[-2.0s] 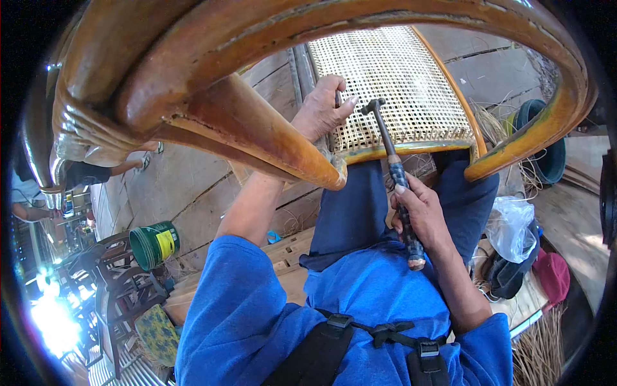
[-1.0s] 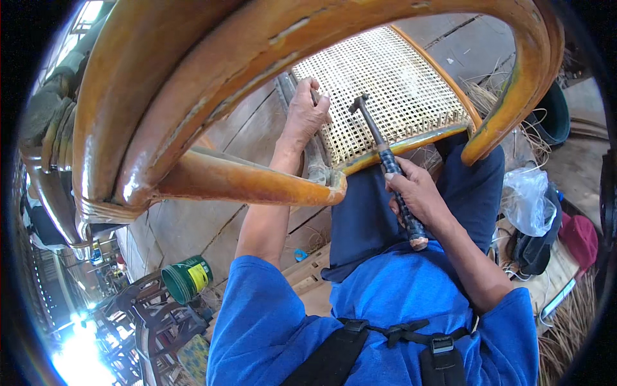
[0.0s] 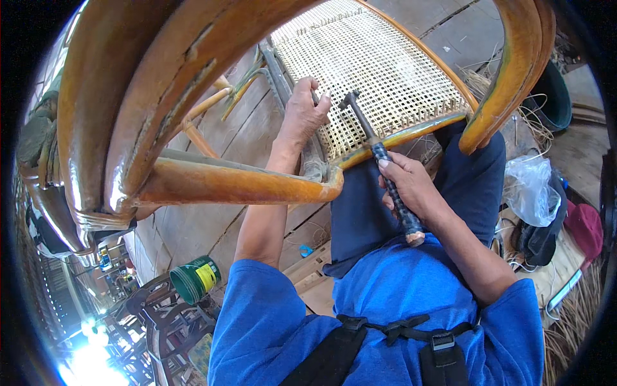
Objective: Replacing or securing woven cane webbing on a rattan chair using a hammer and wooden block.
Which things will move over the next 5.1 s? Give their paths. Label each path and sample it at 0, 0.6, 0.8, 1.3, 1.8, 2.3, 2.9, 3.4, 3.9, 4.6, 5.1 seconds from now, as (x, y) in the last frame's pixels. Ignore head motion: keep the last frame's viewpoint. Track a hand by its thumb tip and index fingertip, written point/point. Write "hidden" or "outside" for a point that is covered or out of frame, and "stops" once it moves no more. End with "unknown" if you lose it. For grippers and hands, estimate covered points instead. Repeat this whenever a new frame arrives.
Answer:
hammer with black wrapped handle: (381, 157) (407, 166) (401, 172) (399, 177) (404, 184) (402, 184) (412, 128) (387, 68) (322, 27) hidden hidden
toothed wooden block: (316, 99) (314, 109) (318, 113) hidden hidden hidden (329, 134) (280, 114) (269, 63) hidden hidden
left hand: (325, 96)/(315, 88) (329, 104)/(317, 97) (331, 110)/(320, 102) (330, 116)/(320, 110) (344, 120)/(333, 113) (351, 119)/(337, 110) (326, 122)/(322, 107) (273, 103)/(270, 80) (247, 61)/(244, 58) (264, 43)/(255, 37) (272, 28)/(264, 20)
right hand: (381, 163)/(378, 173) (405, 184)/(402, 173) (401, 189)/(397, 177) (402, 195)/(401, 195) (408, 201)/(403, 199) (409, 196)/(401, 190) (419, 159)/(412, 124) (396, 86)/(399, 91) (315, 33)/(315, 38) (330, 69)/(333, 74) (321, 67)/(323, 70)

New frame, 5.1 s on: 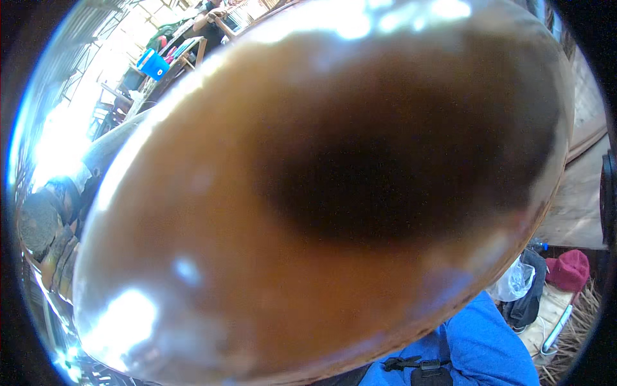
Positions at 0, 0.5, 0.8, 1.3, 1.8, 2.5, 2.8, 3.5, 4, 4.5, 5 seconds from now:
hammer with black wrapped handle: hidden hidden hidden hidden hidden hidden hidden (347, 214) (347, 215) (339, 222) (352, 228)
left hand: (293, 165)/(286, 155) (297, 164)/(292, 153) (295, 174)/(291, 162) (297, 179)/(291, 167) (292, 175)/(286, 165) (291, 177)/(285, 166) (290, 180)/(285, 174) (294, 186)/(291, 181) (299, 185)/(293, 179) (303, 185)/(299, 179) (301, 188)/(297, 184)
right hand: (335, 212)/(336, 212) (327, 199)/(327, 201) (336, 208)/(339, 216) (338, 213)/(341, 222) (335, 214)/(338, 221) (327, 209)/(330, 217) (322, 211)/(323, 220) (349, 227)/(353, 233) (346, 228)/(347, 233) (341, 227)/(340, 234) (356, 236)/(352, 243)

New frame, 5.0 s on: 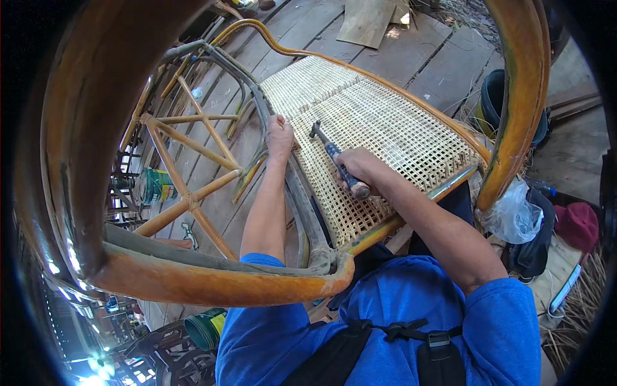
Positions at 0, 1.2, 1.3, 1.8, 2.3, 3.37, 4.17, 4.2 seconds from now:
hammer with black wrapped handle: (334, 152) (337, 153) (330, 162) (337, 157) (332, 168) (342, 157) (351, 155) (352, 155)
toothed wooden block: (294, 144) (302, 147) (300, 148) (300, 152) (299, 152) (303, 149) stops
right hand: (338, 161)/(335, 169) (339, 164)/(336, 175) (337, 167)/(335, 179) (342, 165)/(342, 176) (342, 170)/(341, 182) (345, 166)/(347, 177) (355, 162)/(358, 176) (355, 163)/(359, 177)

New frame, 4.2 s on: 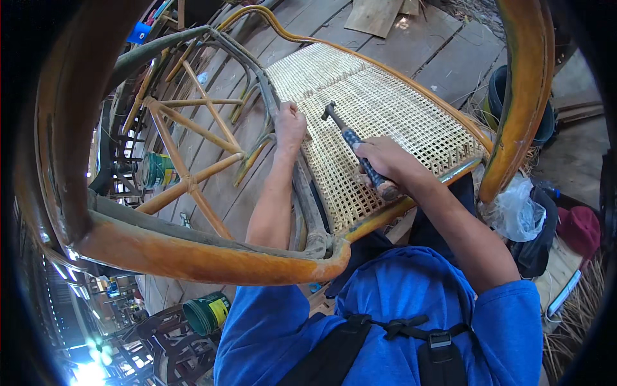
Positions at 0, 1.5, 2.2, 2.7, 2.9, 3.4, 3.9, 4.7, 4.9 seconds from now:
hammer with black wrapped handle: (352, 140) (351, 148) (344, 150) (357, 157) (355, 156) (353, 158) (351, 164) (406, 205) (459, 264)
toothed wooden block: (307, 134) (309, 141) (308, 143) (311, 144) (310, 144) (305, 143) (308, 145) (293, 134) (268, 178)
left hand: (294, 113)/(293, 108) (298, 118)/(296, 113) (298, 118)/(296, 113) (300, 120)/(299, 115) (300, 121)/(298, 115) (293, 120)/(292, 117) (296, 122)/(294, 117) (282, 129)/(276, 121) (254, 180)/(253, 171)
right hand: (355, 147)/(358, 162) (356, 154)/(359, 169) (345, 164)/(350, 180) (361, 166)/(366, 183) (361, 164)/(364, 182) (357, 168)/(361, 181) (355, 175)/(362, 190) (426, 242)/(425, 228) (477, 284)/(480, 267)

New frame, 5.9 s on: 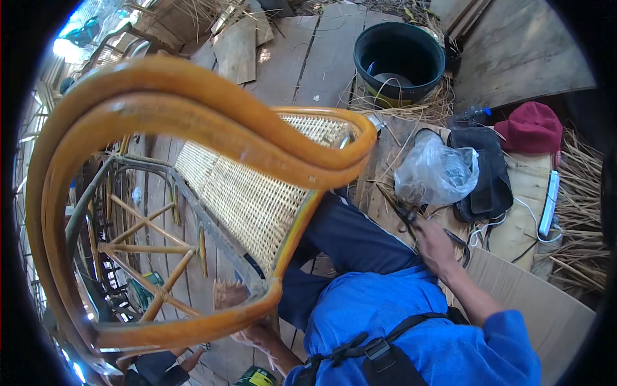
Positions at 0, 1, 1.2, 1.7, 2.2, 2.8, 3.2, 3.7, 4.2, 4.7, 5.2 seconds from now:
hammer with black wrapped handle: (416, 232) (425, 202) (427, 196) hidden hidden hidden hidden hidden hidden hidden (432, 243)
toothed wooden block: (229, 295) (206, 325) (206, 325) (209, 321) (223, 324) (223, 320) (223, 318) (223, 323) (217, 305) (239, 285) (226, 273)
dark gray sponge: hidden (332, 160) (309, 105) (343, 67) (371, 39) (223, 210) (246, 228) (237, 249) (237, 140) hidden hidden
left hand: (254, 306)/(247, 305) (269, 276)/(259, 274) (272, 257)/(261, 255) (269, 298)/(257, 300) (258, 326)/(245, 332) (239, 325)/(222, 332) (236, 323)/(221, 331) (226, 333)/(225, 330) (224, 321)/(214, 317) (241, 309)/(234, 306) (233, 295)/(229, 288)
right hand: (423, 235)/(421, 222) (335, 155)/(334, 152) (333, 106)/(330, 94) (418, 78)/(416, 74) (374, 45)/(372, 36) (233, 201)/(233, 202) (242, 221)/(241, 223) (242, 237)/(241, 237) (244, 139)/(243, 130) (332, 95)/(334, 90) (433, 214)/(433, 203)

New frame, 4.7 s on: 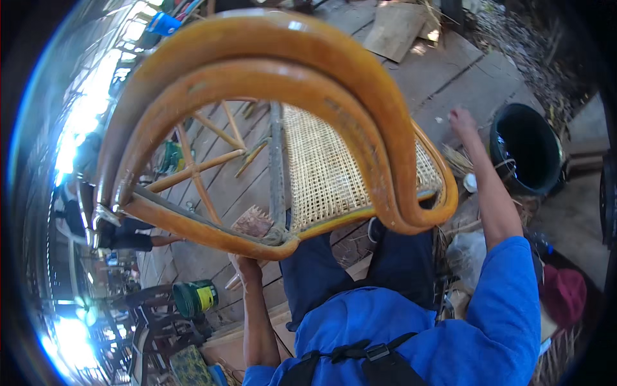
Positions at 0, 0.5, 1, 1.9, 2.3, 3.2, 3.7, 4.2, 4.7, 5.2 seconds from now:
hammer with black wrapped handle: hidden (434, 308) (419, 300) (324, 167) (304, 135) (327, 130) (310, 129) (303, 151) (308, 157) (304, 157)
toothed wooden block: (253, 224) (250, 208) (257, 151) (274, 142) (283, 137) (232, 104) (272, 125) (286, 126) (287, 124) (290, 139)
left hand: (240, 246)/(235, 238) (243, 231)/(243, 222) (245, 149)/(248, 146) (277, 139)/(280, 137) (265, 113)/(272, 110) (221, 106)/(205, 93) (281, 124)/(266, 108) (295, 130)/(284, 108) (295, 130)/(287, 110) (288, 116)/(282, 110)
right hand: (441, 120)/(444, 117) (449, 283)/(456, 274) (434, 287)/(438, 272) (331, 169)/(336, 174) (299, 132)/(303, 138) (323, 132)/(331, 139) (312, 130)/(316, 139) (304, 146)/(309, 156) (309, 149)/(307, 158) (308, 144)/(308, 153)

